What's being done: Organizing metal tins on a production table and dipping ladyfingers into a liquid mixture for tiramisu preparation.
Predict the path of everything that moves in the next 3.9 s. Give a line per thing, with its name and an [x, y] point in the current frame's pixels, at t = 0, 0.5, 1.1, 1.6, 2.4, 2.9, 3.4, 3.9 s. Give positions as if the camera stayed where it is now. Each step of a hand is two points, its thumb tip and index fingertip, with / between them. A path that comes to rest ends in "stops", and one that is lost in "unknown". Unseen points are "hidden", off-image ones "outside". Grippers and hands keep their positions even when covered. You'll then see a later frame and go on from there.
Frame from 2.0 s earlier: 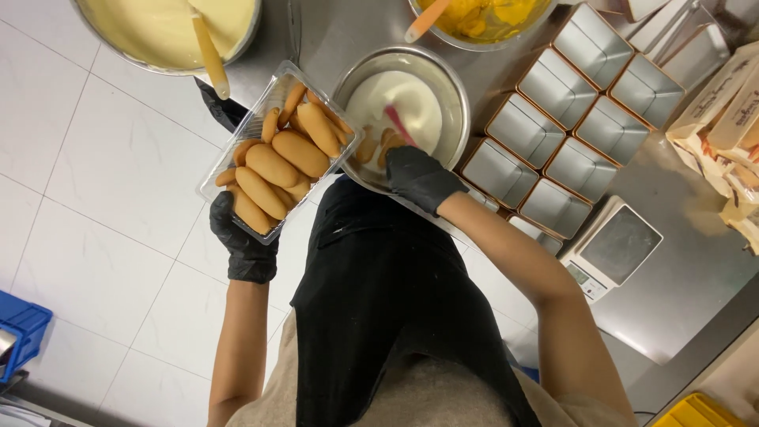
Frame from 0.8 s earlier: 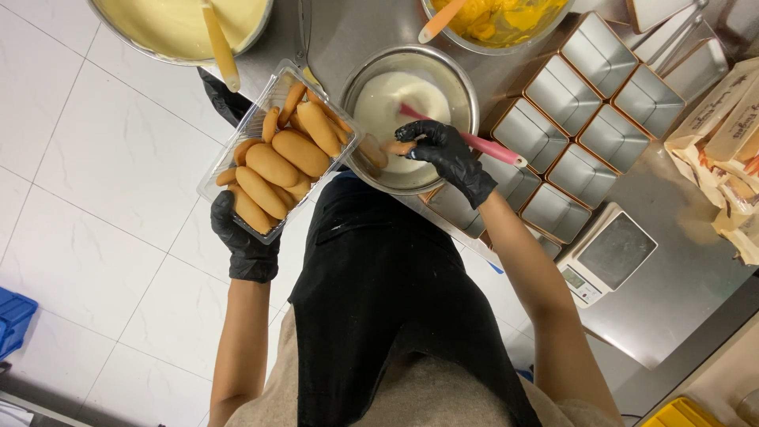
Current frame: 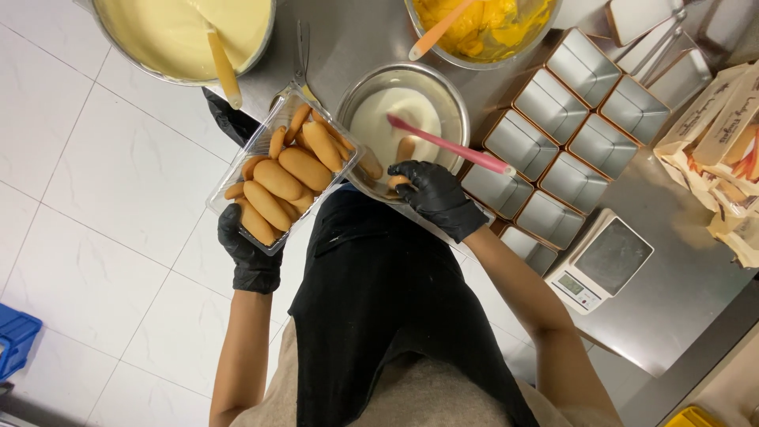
ladyfinger biscuit: [400, 181] [404, 188] [452, 215] [443, 201] [434, 206] stops
right hand: [398, 186]/[392, 166] [404, 189]/[401, 170] [448, 225]/[449, 208] [448, 221]/[438, 207] [419, 199]/[412, 181] [409, 137]/[406, 128] [414, 172]/[407, 160] [430, 169]/[425, 160]

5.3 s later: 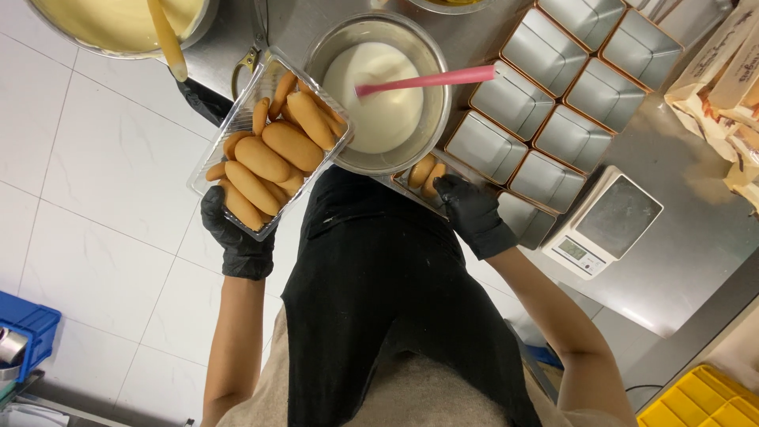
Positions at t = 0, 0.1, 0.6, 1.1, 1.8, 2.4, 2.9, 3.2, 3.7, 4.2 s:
ladyfinger biscuit: [346, 139] [346, 139] [346, 139] [372, 137] [406, 133] [420, 123] [411, 143] [405, 139] [408, 140] [399, 147]
left hand: [213, 190]/[243, 157] [214, 189]/[242, 157] [212, 193]/[240, 160] [206, 204]/[233, 168] [214, 202]/[236, 164] [213, 196]/[241, 164] stops
right hand: [445, 193]/[434, 180] [442, 196]/[436, 189] [453, 183]/[453, 176] [340, 142]/[344, 107] [417, 136]/[411, 126] [419, 126]/[420, 116] [412, 143]/[409, 128] [407, 144]/[406, 131] [407, 145]/[407, 129] [402, 151]/[394, 126]

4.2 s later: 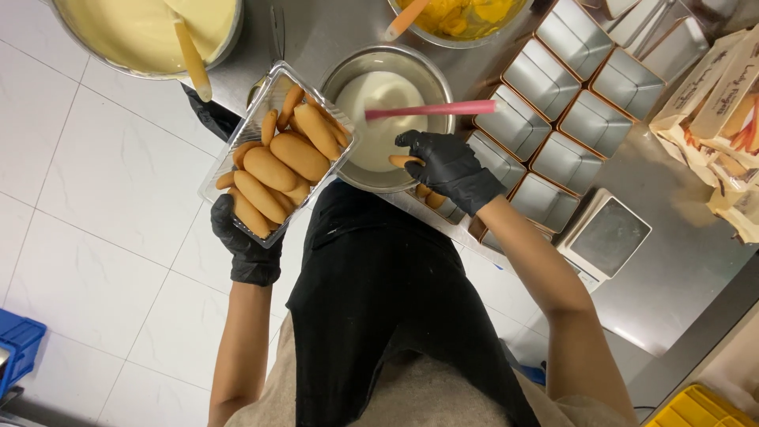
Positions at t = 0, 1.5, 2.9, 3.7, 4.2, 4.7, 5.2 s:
clear plastic tray of ladyfingers: [279, 154] [284, 150] [270, 159] [271, 151] [267, 163] [269, 169] [269, 174]
pink spatula: [429, 109] [429, 109] [435, 105] [475, 169] [496, 179] [456, 173] [417, 116]
ladyfinger biscuit: [406, 161] [450, 203] [461, 201] stops
left hand: [223, 196]/[252, 165] [226, 193]/[257, 161] [219, 201]/[246, 171] [218, 189]/[247, 161] [217, 206]/[242, 176] [225, 213]/[248, 185] [226, 219]/[250, 190]
right hand: [408, 166]/[401, 142] [454, 202]/[453, 200] [477, 119]/[445, 90] [549, 215]/[526, 180] [562, 204]/[544, 198] [510, 224]/[501, 200] [469, 174]/[462, 142]

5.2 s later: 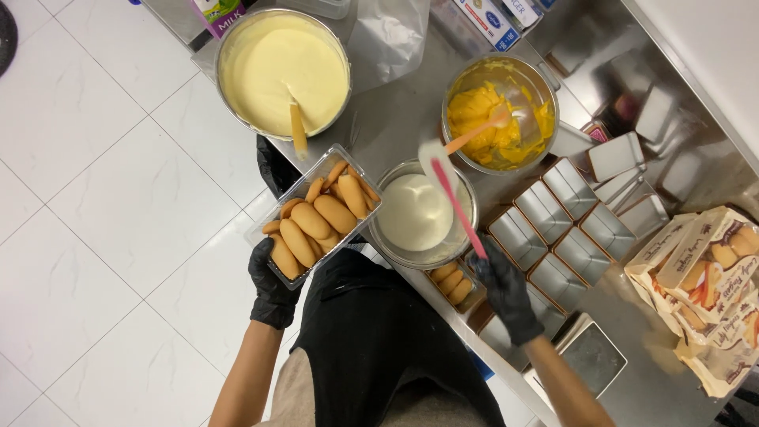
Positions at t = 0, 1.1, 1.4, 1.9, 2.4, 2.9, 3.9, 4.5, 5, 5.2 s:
clear plastic tray of ladyfingers: [314, 216] [343, 200] [373, 192] [384, 196] [360, 199] [358, 207] [353, 208] [346, 208] stops
ladyfinger biscuit: hidden hidden hidden [413, 191] [449, 220] [465, 212] [452, 205] [472, 199] stops
ladyfinger biscuit: hidden hidden hidden hidden [455, 206] [434, 194] [434, 194] [428, 192] [424, 191] [421, 192]
ladyfinger biscuit: hidden hidden hidden hidden [454, 229] [423, 225] stops
left hand: [268, 241]/[290, 224] [296, 205]/[308, 177] [337, 201]/[357, 182] [346, 202]/[362, 188] [317, 218]/[330, 202] [318, 230]/[330, 210] [313, 236]/[321, 212] [300, 240]/[310, 220] [298, 236]/[311, 216] [299, 233]/[314, 214]
right hand: [480, 264]/[480, 236] [379, 204]/[380, 155] [396, 215]/[407, 153] [421, 204]/[418, 178] [456, 223]/[458, 209] [485, 214]/[486, 192] [449, 211]/[455, 195] [404, 207]/[422, 176] [429, 193]/[428, 184] [421, 189]/[421, 177]

